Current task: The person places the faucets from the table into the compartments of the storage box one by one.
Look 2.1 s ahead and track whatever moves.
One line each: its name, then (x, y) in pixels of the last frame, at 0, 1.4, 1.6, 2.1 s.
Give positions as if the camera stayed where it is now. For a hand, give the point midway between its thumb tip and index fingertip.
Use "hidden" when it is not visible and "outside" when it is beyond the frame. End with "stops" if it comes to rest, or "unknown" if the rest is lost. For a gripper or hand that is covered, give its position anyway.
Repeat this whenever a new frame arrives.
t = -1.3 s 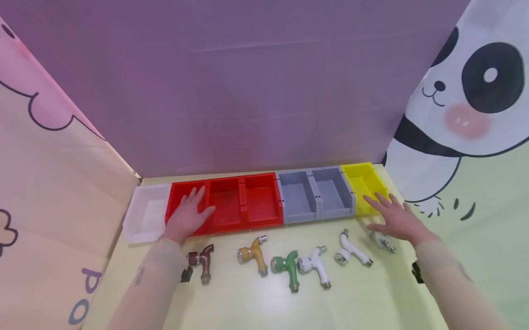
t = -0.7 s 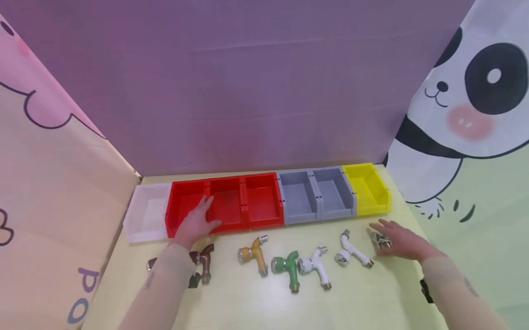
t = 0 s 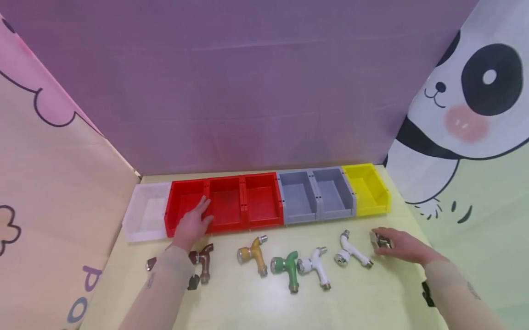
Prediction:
small silver metal faucet: (382, 241) (378, 205) (376, 200) (370, 191)
right hand: (374, 242) (369, 211) (367, 204) (363, 195)

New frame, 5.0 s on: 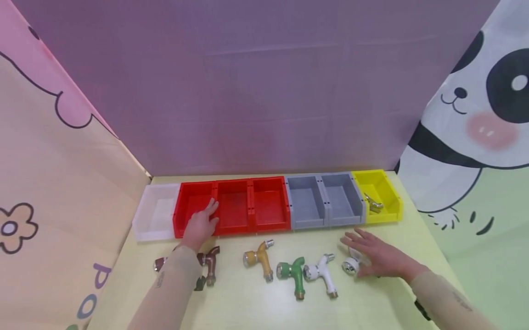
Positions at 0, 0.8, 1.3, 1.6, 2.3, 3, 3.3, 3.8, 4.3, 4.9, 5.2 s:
white faucet with long spout: (355, 261) (354, 261) (353, 260) (352, 258) (351, 241) (350, 229) (350, 226) (350, 221) (350, 212) (345, 198) (342, 196)
right hand: (349, 257) (348, 262) (346, 261) (345, 258) (345, 242) (344, 229) (345, 226) (345, 220) (345, 211) (340, 198) (337, 195)

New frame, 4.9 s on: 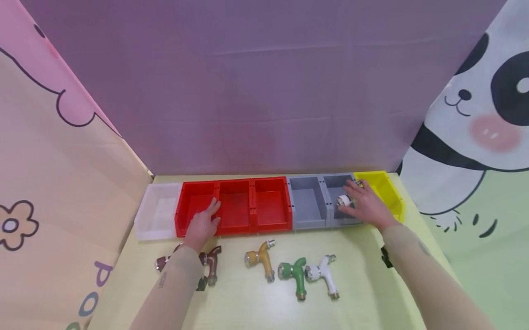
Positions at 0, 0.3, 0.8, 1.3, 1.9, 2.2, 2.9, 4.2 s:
white faucet: (324, 271) (324, 271) (324, 271) (324, 271) (324, 271) (324, 271) (324, 271) (323, 259)
right hand: (342, 199) (339, 196) (337, 195) (340, 194) (333, 222) (327, 242) (321, 279) (320, 266)

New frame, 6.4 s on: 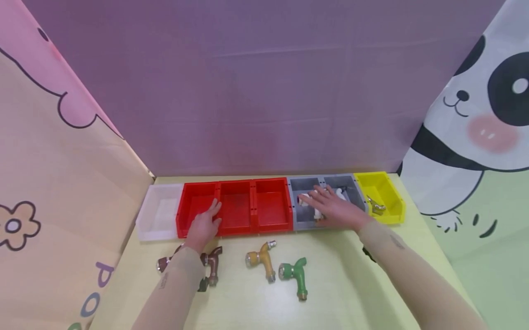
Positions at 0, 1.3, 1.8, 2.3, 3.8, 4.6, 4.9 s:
left hand: (224, 211) (224, 211) (225, 214) (252, 226) (309, 287) (306, 285) (302, 276)
right hand: (309, 211) (307, 209) (317, 205) (328, 201) stops

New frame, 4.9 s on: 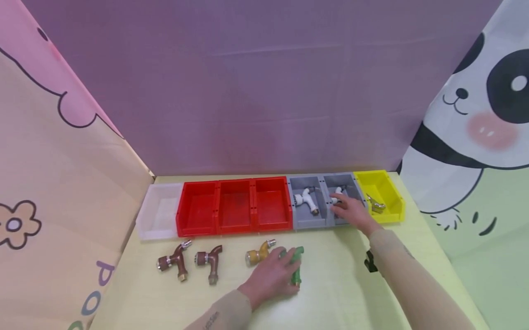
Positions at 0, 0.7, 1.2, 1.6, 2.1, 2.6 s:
green faucet: (294, 261) (279, 231) (273, 217) (274, 210) (275, 204) (276, 204)
left hand: (302, 275) (286, 243) (279, 229) (281, 223) (281, 217) (282, 216)

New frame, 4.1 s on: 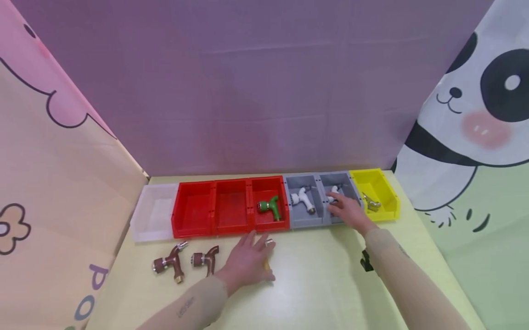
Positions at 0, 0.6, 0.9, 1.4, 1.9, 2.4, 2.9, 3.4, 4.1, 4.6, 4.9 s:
orange faucet: (265, 260) (265, 258) (264, 257) (264, 256) (258, 248) (255, 239) (250, 230) (246, 224) (234, 206) (232, 198) (231, 197)
left hand: (276, 259) (274, 266) (272, 267) (270, 267) (269, 262) (264, 253) (258, 245) (254, 240) (242, 221) (239, 212) (239, 211)

